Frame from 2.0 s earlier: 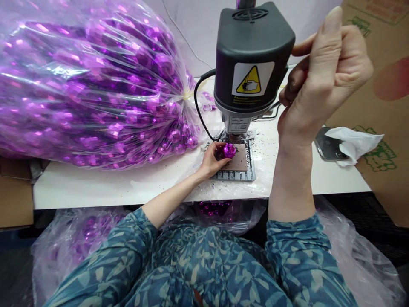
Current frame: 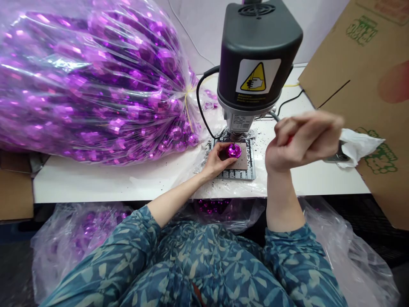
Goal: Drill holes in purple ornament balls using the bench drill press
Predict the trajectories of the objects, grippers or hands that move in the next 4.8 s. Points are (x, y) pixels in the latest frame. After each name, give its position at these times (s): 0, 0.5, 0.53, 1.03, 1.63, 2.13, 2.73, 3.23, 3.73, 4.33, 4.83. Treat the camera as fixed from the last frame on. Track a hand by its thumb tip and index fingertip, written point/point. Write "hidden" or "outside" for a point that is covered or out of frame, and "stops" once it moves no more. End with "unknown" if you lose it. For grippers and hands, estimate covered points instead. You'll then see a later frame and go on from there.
drill press feed lever with red grip: (279, 120) (285, 99) (284, 99) (285, 97) (284, 99) (283, 100) (284, 101) (284, 101) (281, 110) (276, 121) (282, 108)
purple faceted ornament ball: (234, 151) (228, 162) (228, 172) hidden hidden hidden hidden hidden hidden hidden hidden
purple faceted ornament ball: hidden hidden hidden hidden (201, 123) (220, 148) (224, 149) (232, 150) stops
left hand: (240, 159)/(231, 146) (233, 172)/(228, 162) (233, 182)/(231, 171) (206, 136)/(212, 132) (205, 128)/(207, 122) (217, 144)/(217, 142) (226, 151)/(221, 142) (233, 155)/(227, 143) (235, 160)/(231, 146) stops
right hand: (321, 117)/(286, 120) outside/(298, 47) outside/(298, 48) outside/(303, 46) outside/(301, 49) outside/(301, 49) outside/(300, 50) outside/(303, 50) (352, 41)/(293, 84) (313, 131)/(283, 131) (371, 51)/(298, 85)

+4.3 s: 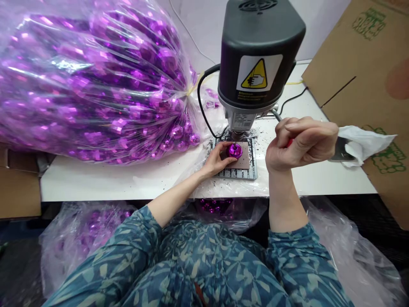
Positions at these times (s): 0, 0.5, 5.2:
drill press feed lever with red grip: (279, 119) (284, 105) hidden
purple faceted ornament ball: (235, 151) (235, 151) (225, 234)
left hand: (238, 159)/(233, 144) (238, 157)/(232, 145) (218, 238)/(221, 242)
right hand: (317, 128)/(285, 129) (380, 41)/(301, 80) unknown

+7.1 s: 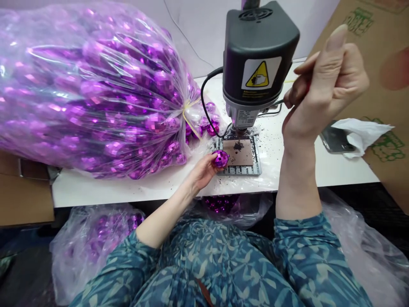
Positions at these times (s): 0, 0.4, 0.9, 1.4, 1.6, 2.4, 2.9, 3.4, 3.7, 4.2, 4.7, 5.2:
drill press feed lever with red grip: (283, 101) (286, 102) (287, 102) (286, 101) (283, 106) (279, 114) (282, 103) (282, 101) (283, 101) (283, 103) (284, 104) (282, 109)
purple faceted ornament ball: (220, 159) (230, 149) (238, 147) (240, 148) (240, 148) (239, 147) (236, 149) (223, 212) hidden hidden hidden hidden
purple faceted ornament ball: hidden hidden hidden hidden hidden (213, 129) (213, 129) (213, 129) (214, 129) (221, 150) (234, 148) (238, 149)
left hand: (218, 150)/(221, 153) (230, 149)/(224, 142) (238, 153)/(231, 142) (242, 156)/(236, 142) (242, 156)/(236, 143) (243, 155)/(236, 143) (239, 157)/(232, 147) (215, 145)/(216, 144) (218, 135)/(218, 126) (218, 150)/(216, 141) (238, 154)/(231, 142) (241, 157)/(236, 143)
right hand: (347, 32)/(299, 76) (351, 34)/(297, 79) (349, 35)/(296, 79) (346, 41)/(296, 83) (350, 65)/(291, 105) (306, 128)/(281, 132) (344, 33)/(298, 87) (344, 40)/(300, 84) (344, 42)/(297, 86) (342, 49)/(297, 89) (343, 52)/(297, 90) (331, 80)/(288, 109)

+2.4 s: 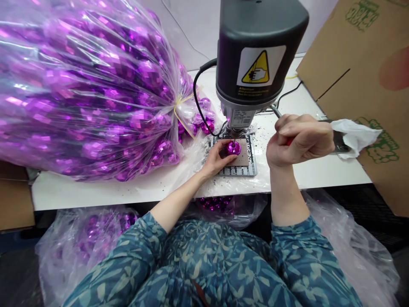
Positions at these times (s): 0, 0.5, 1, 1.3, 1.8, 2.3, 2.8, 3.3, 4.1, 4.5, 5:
drill press feed lever with red grip: (278, 114) (284, 102) (283, 100) (284, 100) (284, 102) (285, 103) (283, 109) (278, 114) (284, 105) stops
purple faceted ornament ball: (234, 148) (231, 152) (214, 225) hidden hidden hidden hidden hidden hidden hidden hidden
purple faceted ornament ball: (208, 126) (208, 126) (208, 126) (208, 127) (215, 150) (229, 147) (234, 149) (234, 149) (229, 182) hidden hidden
left hand: (238, 155)/(232, 141) (234, 157)/(227, 146) (209, 144)/(211, 143) (213, 133)/(214, 123) (212, 150)/(211, 140) (233, 154)/(227, 140) (237, 156)/(232, 142) (237, 156)/(232, 141) (234, 191)/(229, 175) (213, 170)/(214, 163) (203, 131)/(203, 128)
right hand: (308, 131)/(279, 134) (374, 11)/(301, 84) (370, 22)/(304, 80) (368, 26)/(300, 83) (364, 35)/(300, 87) (366, 39)/(300, 88) (343, 76)/(289, 109) (318, 125)/(281, 132) (356, 43)/(296, 84) (354, 42)/(298, 86) (354, 48)/(294, 92)

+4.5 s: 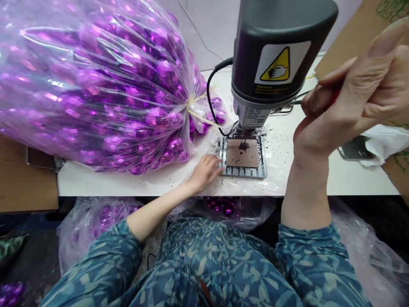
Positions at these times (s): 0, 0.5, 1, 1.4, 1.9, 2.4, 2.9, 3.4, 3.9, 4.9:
drill press feed lever with red grip: (300, 102) (302, 103) (301, 103) (303, 104) (305, 105) (305, 105) (305, 105) (306, 105) (306, 105) (297, 115)
purple faceted ornament ball: hidden (207, 122) (220, 147) (228, 152) (231, 150) (236, 145) (237, 145) (239, 148) (242, 150) (244, 150)
left hand: (221, 170)/(223, 163) (213, 131)/(214, 128) (212, 140)/(217, 139) (228, 151)/(227, 143) (230, 145)/(228, 138) (239, 150)/(233, 138) (241, 151)/(232, 135) (246, 155)/(233, 138) (248, 160)/(236, 143) (248, 160)/(235, 143)
right hand: (391, 36)/(320, 85) (390, 43)/(316, 92) (393, 47)/(317, 95) (393, 49)/(317, 97) (396, 51)/(317, 96) (393, 53)/(316, 99) (391, 53)/(313, 97) (396, 53)/(316, 98) (404, 50)/(317, 97) (353, 122)/(296, 131)

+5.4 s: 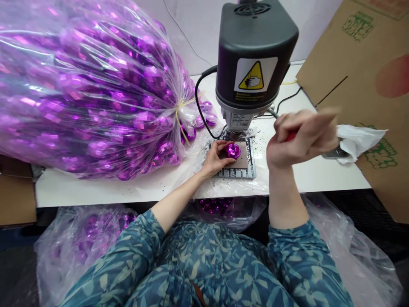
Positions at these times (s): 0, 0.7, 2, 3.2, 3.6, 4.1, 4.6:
drill press feed lever with red grip: (276, 117) (279, 102) (280, 105) (281, 107) (277, 114) (276, 118) (274, 121)
purple faceted ornament ball: (233, 151) (221, 209) hidden hidden hidden hidden hidden
purple faceted ornament ball: hidden hidden (216, 149) (233, 151) stops
left hand: (238, 160)/(225, 145) (222, 220)/(226, 207) (219, 148)/(213, 141) (236, 159)/(231, 145) stops
right hand: (321, 109)/(281, 128) (346, 33)/(292, 82) (347, 42)/(293, 87) (345, 52)/(290, 95) (334, 100)/(281, 125) (310, 131)/(278, 136) (300, 142)/(274, 144)

